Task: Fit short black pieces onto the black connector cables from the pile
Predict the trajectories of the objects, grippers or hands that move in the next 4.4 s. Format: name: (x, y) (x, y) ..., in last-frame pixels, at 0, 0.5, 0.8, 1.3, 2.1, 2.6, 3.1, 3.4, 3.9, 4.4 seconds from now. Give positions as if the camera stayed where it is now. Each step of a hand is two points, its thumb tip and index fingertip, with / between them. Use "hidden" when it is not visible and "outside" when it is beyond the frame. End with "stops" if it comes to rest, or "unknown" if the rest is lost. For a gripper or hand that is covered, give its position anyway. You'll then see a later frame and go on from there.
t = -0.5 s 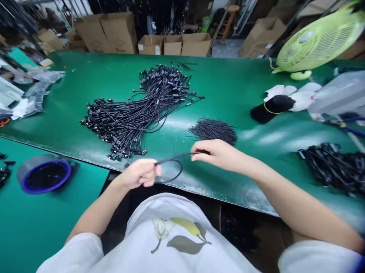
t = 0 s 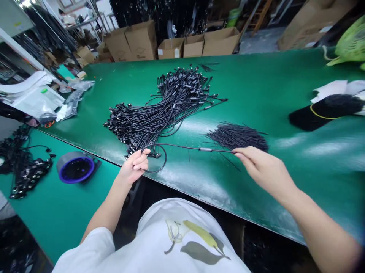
black connector cable: (167, 149) (183, 162) (186, 166) (192, 182) (195, 181) (201, 187) (205, 179) (202, 189) (191, 168) (192, 162)
left hand: (144, 150)/(150, 150) (174, 163)/(180, 170) (178, 164)/(181, 176) (195, 190)/(195, 196) (200, 184)/(197, 192) (203, 184)/(202, 194) (206, 184)/(202, 190) (202, 188)/(197, 195) (193, 173)/(192, 178) (193, 167)/(195, 161)
right hand: (232, 159)/(227, 160) (185, 159)/(187, 150) (192, 157)/(188, 157) (192, 160)/(185, 166) (203, 153)/(192, 165) (202, 158)/(201, 164) (207, 157)/(206, 157) (213, 160)/(205, 169) (235, 146)/(231, 145) (195, 171)/(192, 173)

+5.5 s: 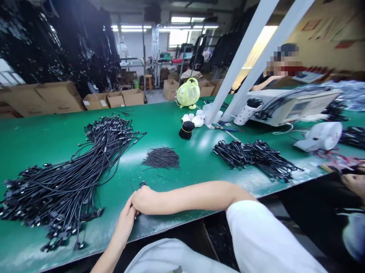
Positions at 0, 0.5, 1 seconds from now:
left hand: (139, 201)/(139, 195) (135, 202)/(139, 206) (134, 210)/(131, 195)
right hand: (136, 204)/(138, 203) (137, 189)/(138, 195) (130, 209)/(130, 212)

